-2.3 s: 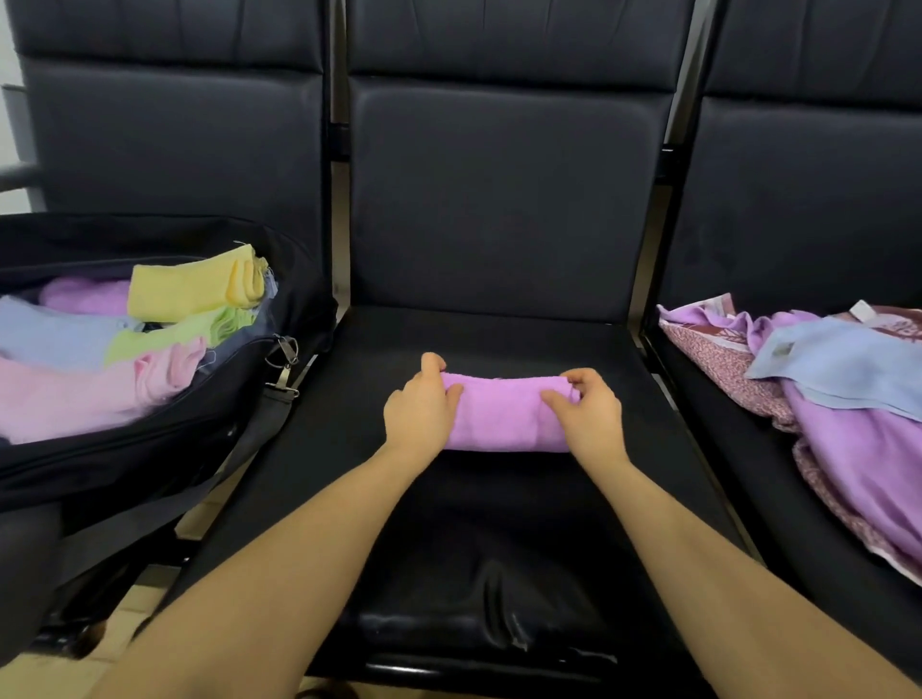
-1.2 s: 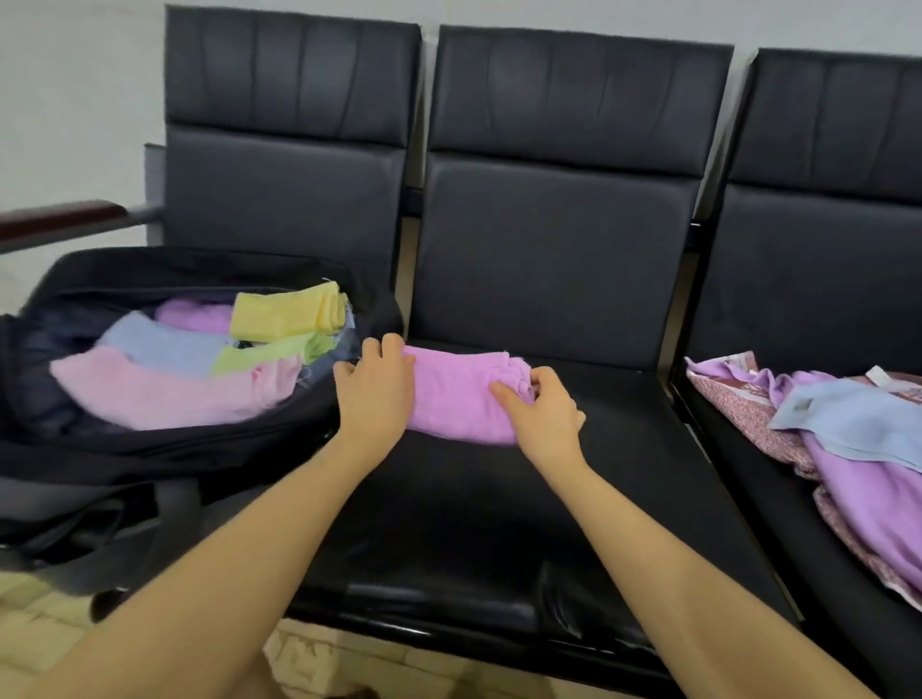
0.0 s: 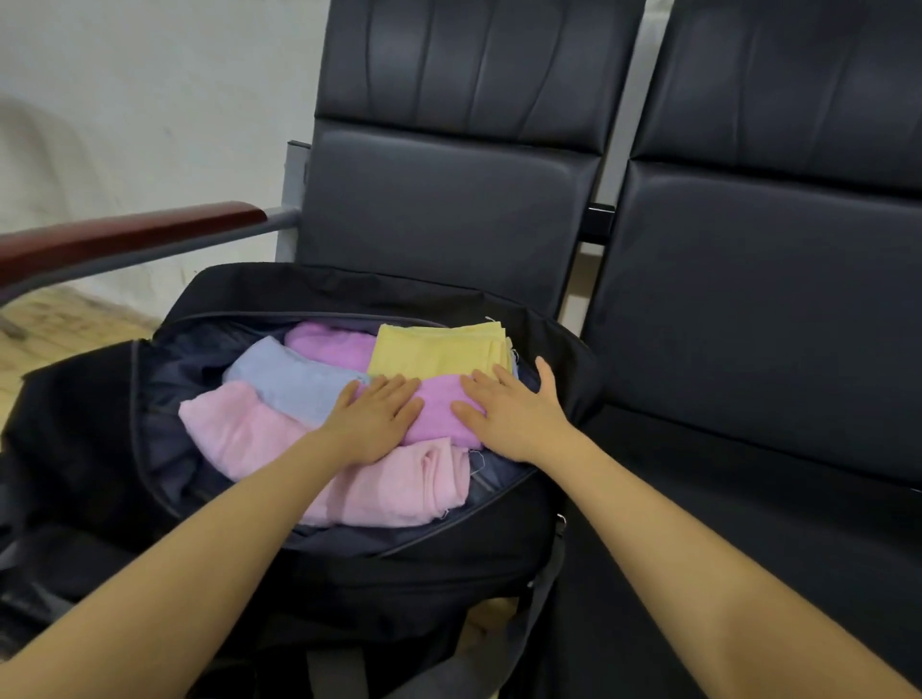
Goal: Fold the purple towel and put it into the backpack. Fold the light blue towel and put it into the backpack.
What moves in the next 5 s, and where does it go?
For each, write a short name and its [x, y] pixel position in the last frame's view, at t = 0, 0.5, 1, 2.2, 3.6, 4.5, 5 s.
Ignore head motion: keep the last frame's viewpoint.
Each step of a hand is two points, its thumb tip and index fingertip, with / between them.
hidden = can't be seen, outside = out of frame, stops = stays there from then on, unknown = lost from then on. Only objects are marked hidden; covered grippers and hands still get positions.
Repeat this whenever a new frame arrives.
purple towel: [436, 408] [415, 411] stops
left hand: [415, 399]/[416, 377] [476, 405]/[480, 364] outside outside [910, 545]/[878, 514] [814, 682]/[778, 655] outside/[744, 686]
right hand: [456, 398]/[460, 373] [534, 423]/[521, 381] outside outside outside [870, 671]/[850, 658] [763, 610]/[766, 617]

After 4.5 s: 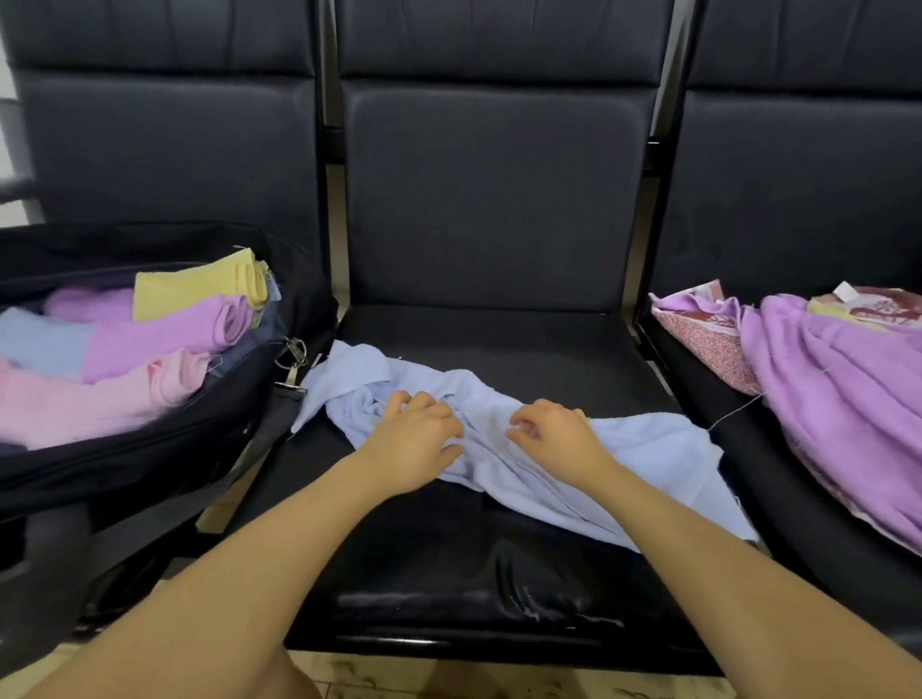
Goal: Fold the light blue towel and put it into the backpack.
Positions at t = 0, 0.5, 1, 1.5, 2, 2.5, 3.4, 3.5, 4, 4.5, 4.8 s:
light blue towel: [519, 458] [518, 456] [505, 451] [468, 458] [458, 424] [494, 442] [523, 445] [523, 442] [525, 446] [534, 341] [540, 327]
left hand: [461, 438]/[456, 434] [455, 459]/[440, 461] [386, 371]/[390, 379] [395, 285]/[399, 318] [467, 160]/[476, 179] [478, 274]/[488, 281] [521, 277]/[491, 300] [531, 299]/[495, 282] [503, 281]/[503, 314] [386, 101]/[408, 96] outside/[361, 21]
right hand: [511, 425]/[512, 424] [458, 412]/[464, 416] [507, 347]/[499, 356] [576, 285]/[544, 282] [491, 226]/[488, 229] [553, 259]/[550, 266] [574, 251]/[568, 269] [571, 259]/[569, 278] [603, 271]/[597, 266] [776, 41]/[753, 40] outside

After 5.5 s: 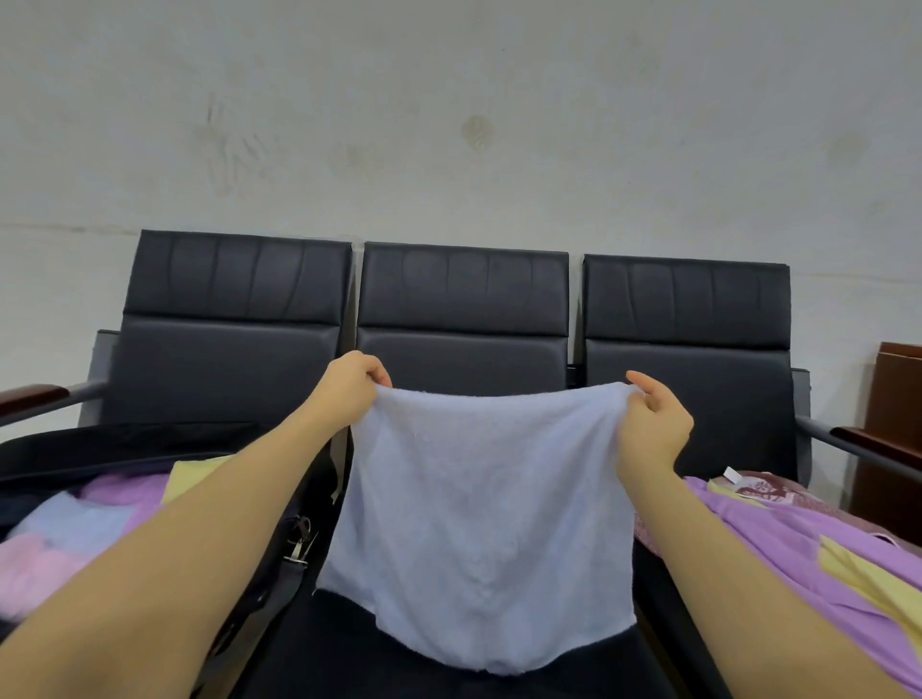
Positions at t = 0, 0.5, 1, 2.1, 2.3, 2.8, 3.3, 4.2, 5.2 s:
light blue towel: [490, 519] [495, 523] [481, 510] [493, 549] [493, 556] [485, 507] [486, 533] [483, 548] [481, 519]
left hand: [356, 379]/[383, 390] [398, 386]/[395, 392] [372, 356]/[371, 363] [379, 390]/[380, 392] [377, 393]/[372, 409] [374, 331]/[375, 343] [365, 356]/[367, 357] [371, 415]/[378, 416] [366, 464]/[373, 463]
right hand: [635, 404]/[629, 376] [635, 410]/[637, 385] [625, 392]/[628, 396] [656, 413]/[645, 429] [647, 434]/[636, 448] [646, 384]/[633, 377] [649, 400]/[639, 393] [610, 435]/[600, 433] [591, 469]/[586, 469]

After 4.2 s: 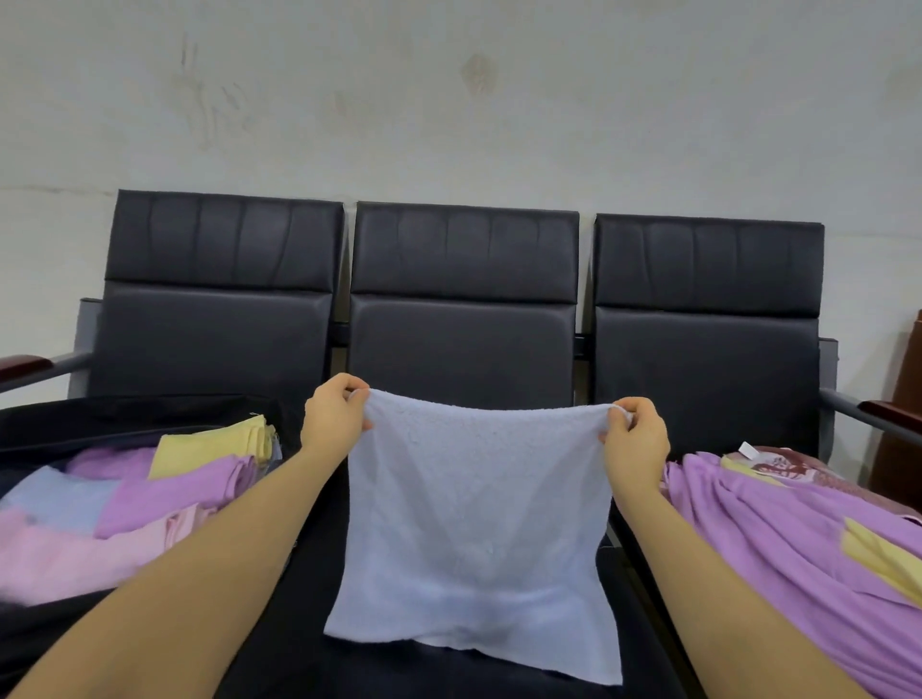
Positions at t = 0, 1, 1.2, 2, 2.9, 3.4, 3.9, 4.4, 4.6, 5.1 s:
light blue towel: [478, 533] [477, 502] [474, 555] [471, 555] [459, 595] [408, 592] [469, 605] [459, 601] [459, 600] [467, 599]
left hand: [357, 389]/[365, 390] [352, 443]/[359, 441] [354, 475]/[361, 477] [423, 497]/[415, 477] [366, 564]/[387, 514] [381, 511]/[383, 474] [498, 544]/[487, 516] [427, 568]/[425, 538] [434, 562]/[432, 527] [458, 588]/[445, 547]
right hand: [621, 412]/[610, 410] [598, 449]/[593, 448] [595, 490]/[588, 490] [531, 504]/[532, 483] [500, 592]/[489, 558] [417, 607]/[413, 571] [536, 552]/[532, 543] [488, 565]/[512, 570] [487, 566]/[499, 570] [473, 565]/[477, 538]

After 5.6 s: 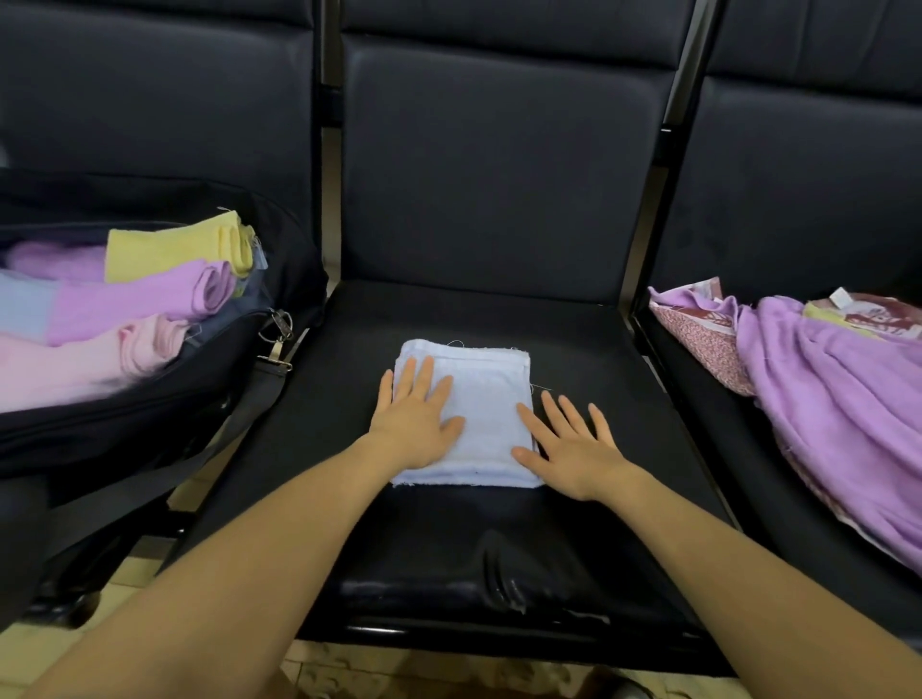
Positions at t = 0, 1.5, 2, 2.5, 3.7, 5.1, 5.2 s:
light blue towel: [467, 414] [478, 417] [474, 391] [478, 398] [455, 408] [159, 356] [169, 356]
left hand: [461, 414]/[449, 371] [435, 427]/[434, 431] [434, 337]/[412, 325] [421, 369]/[403, 379] [393, 392]/[379, 387] [82, 337]/[103, 316] [99, 343]/[111, 312]
right hand: [516, 443]/[520, 400] [512, 488]/[525, 471] [531, 375]/[531, 372] [522, 379]/[556, 390] [494, 395]/[513, 395] [107, 320]/[118, 294] [135, 335]/[151, 295]

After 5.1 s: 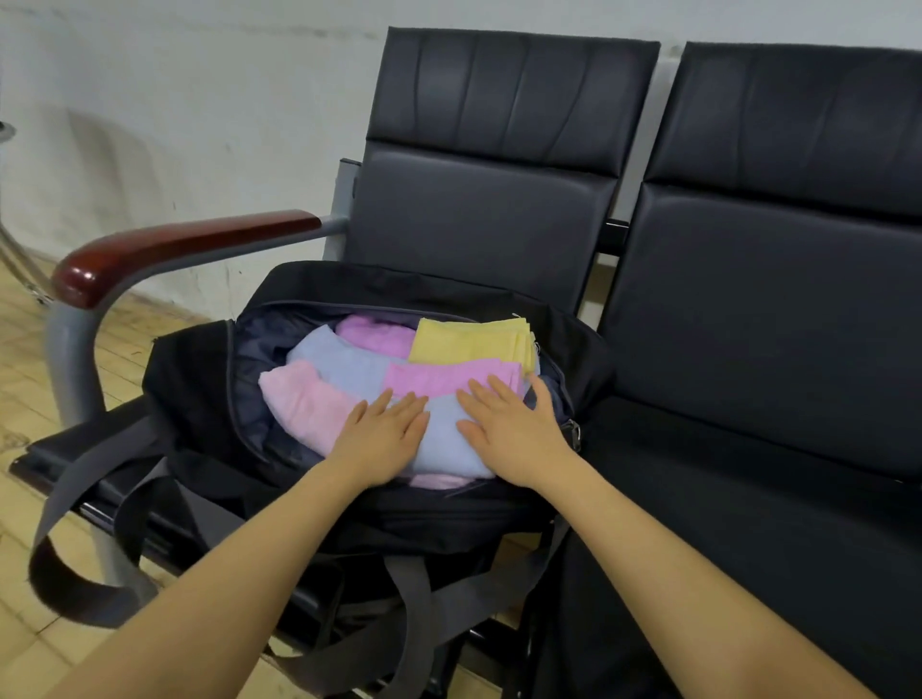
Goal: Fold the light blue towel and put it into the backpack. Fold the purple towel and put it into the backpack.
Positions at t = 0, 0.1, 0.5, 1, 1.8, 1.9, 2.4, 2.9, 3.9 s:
light blue towel: [444, 435] [449, 437] [456, 431] [416, 418] stops
left hand: [420, 415]/[423, 395] [428, 422]/[430, 393] [441, 406]/[434, 374] [774, 496]/[769, 449] outside outside outside outside [776, 655]/[760, 616]
right hand: [459, 410]/[455, 384] [469, 425]/[474, 388] [483, 414]/[487, 379] [848, 526]/[832, 473] outside outside outside outside [880, 682]/[855, 617]

